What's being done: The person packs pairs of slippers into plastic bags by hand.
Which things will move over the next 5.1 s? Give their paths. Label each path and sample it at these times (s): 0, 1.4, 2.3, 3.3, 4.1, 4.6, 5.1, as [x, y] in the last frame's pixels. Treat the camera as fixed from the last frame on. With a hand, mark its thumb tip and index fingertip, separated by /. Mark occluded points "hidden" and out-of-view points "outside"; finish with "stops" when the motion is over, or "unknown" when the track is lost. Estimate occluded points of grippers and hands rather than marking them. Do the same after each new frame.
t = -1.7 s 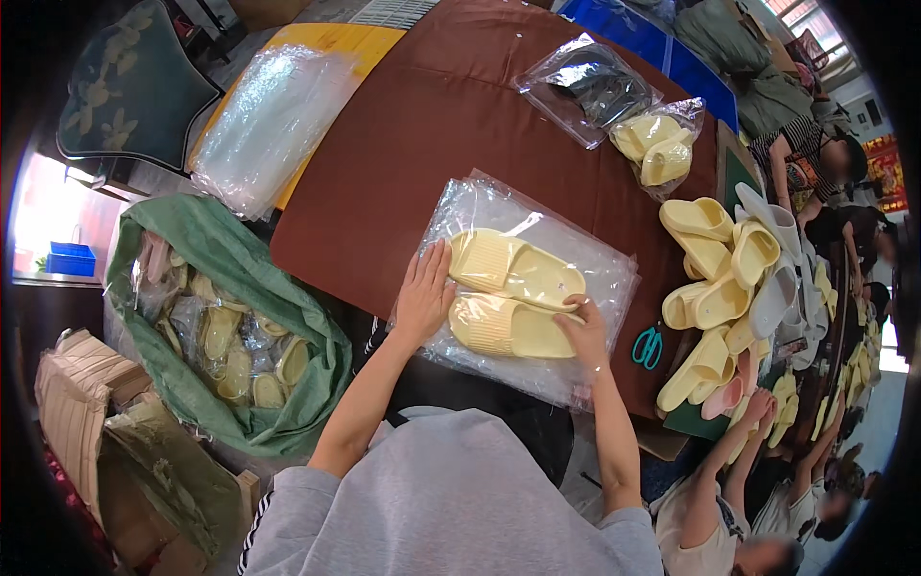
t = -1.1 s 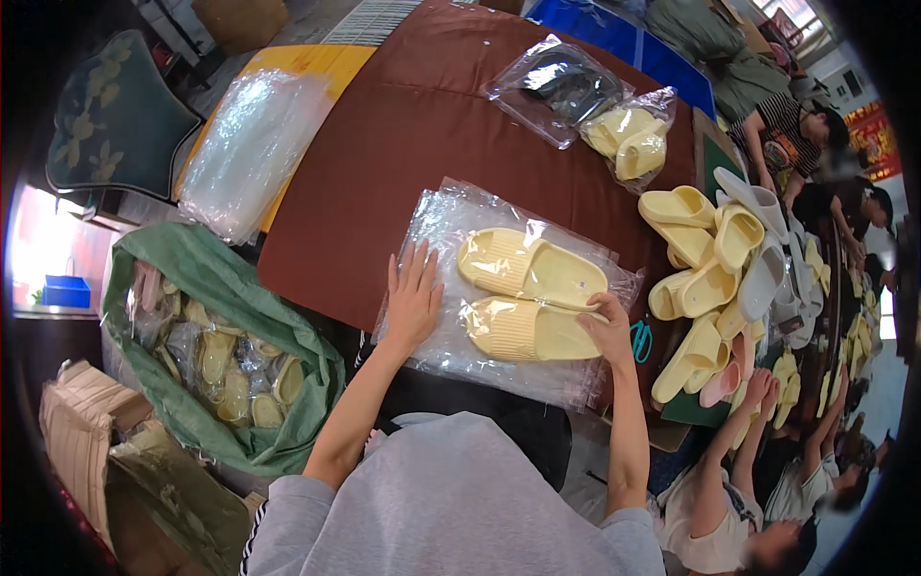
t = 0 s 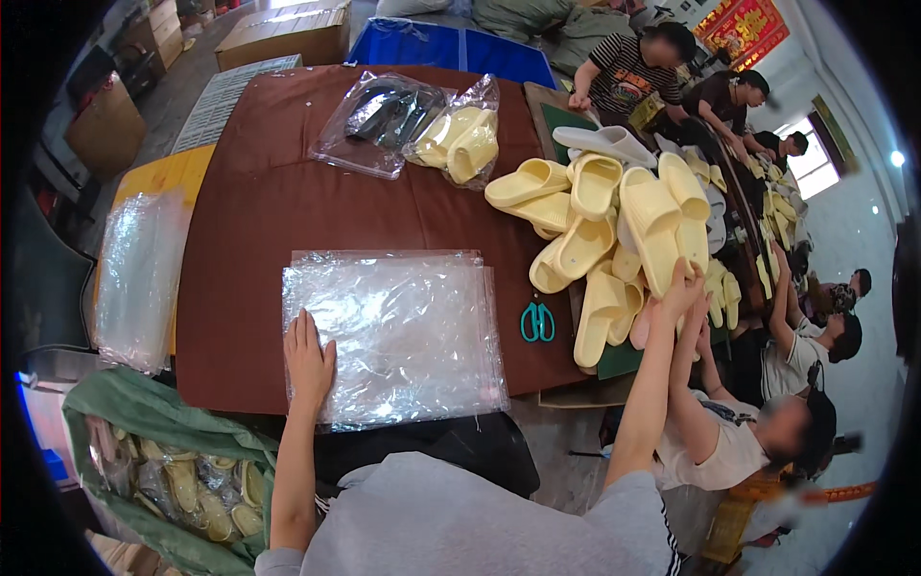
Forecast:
pair of yellow slippers: [666, 219] hidden hidden [645, 190] stops
pair of light grey slippers: hidden hidden [213, 473] [254, 267] [397, 312] [378, 330] [371, 337]
clear plastic bag: hidden hidden [216, 474] [250, 273] [390, 320] [381, 332] [386, 337]
bagged pair of yellow slippers: hidden [184, 444] [180, 488] [173, 282] [220, 277] stops
left hand: [330, 345]/[307, 315] [189, 448]/[198, 455] [225, 496]/[224, 500] [200, 322]/[206, 307] [320, 354]/[324, 337] [343, 382]/[350, 369] [335, 405]/[347, 398]
right hand: [678, 260]/[688, 259] [380, 345]/[371, 315] unknown

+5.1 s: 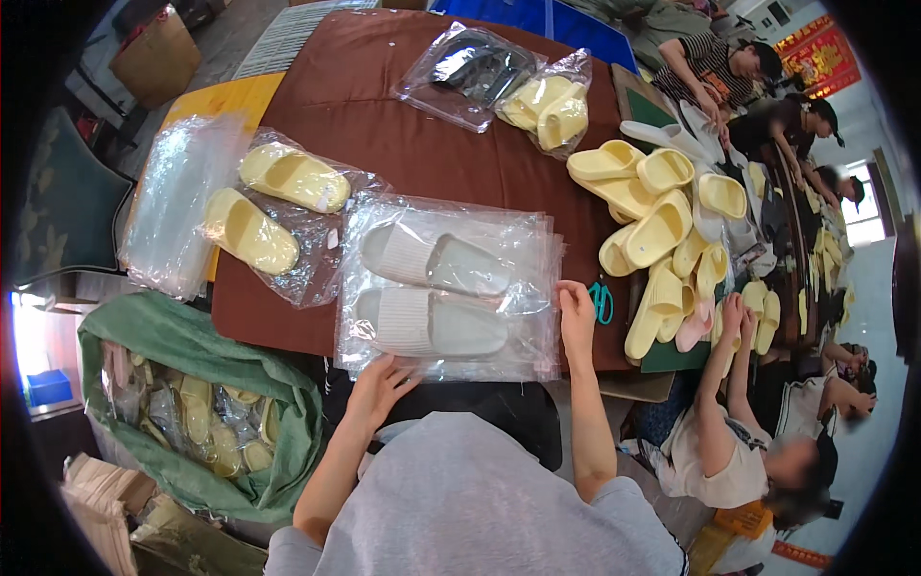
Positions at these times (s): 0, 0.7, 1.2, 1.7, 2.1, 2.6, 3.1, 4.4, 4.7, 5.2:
pair of light grey slippers: [433, 291] [436, 295] [440, 292] [441, 291] [471, 292] [476, 302] [514, 298] [688, 147] stops
left hand: [384, 356]/[397, 351] [384, 297]/[369, 263] [368, 290]/[354, 262] [357, 284]/[351, 264] [367, 289]/[361, 258] [386, 278]/[375, 245] [382, 273]/[371, 243] [403, 325]/[389, 288] [336, 330]/[322, 294] [255, 227]/[260, 224]
right hand: [562, 290]/[556, 287] [492, 291]/[505, 262] [492, 321]/[490, 292] [505, 315]/[506, 292] [530, 308]/[528, 288] [534, 313]/[533, 296] [572, 321]/[567, 303] [460, 299]/[460, 266] [460, 300]/[463, 265] [415, 342]/[405, 304]

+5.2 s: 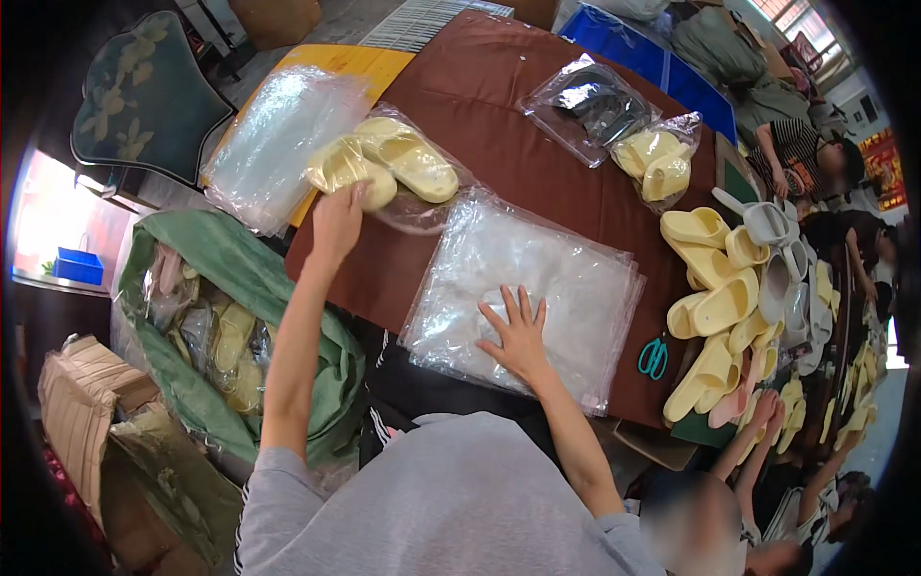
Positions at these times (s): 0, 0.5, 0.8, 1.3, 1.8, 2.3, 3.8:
bagged pair of yellow slippers: [386, 167] [451, 154] [477, 138] [501, 274] [491, 286] stops
left hand: [361, 188]/[365, 186] [418, 49]/[420, 59] [435, 10]/[454, 30] [534, 334]/[553, 298] [458, 345]/[492, 292] [462, 327]/[503, 293] [457, 333]/[447, 278]
right hand: [478, 344]/[481, 305] [475, 343]/[480, 303] [474, 343]/[478, 303] [476, 341]/[483, 305] [481, 347]/[488, 305] [492, 332]/[494, 308] [542, 280]/[561, 264]

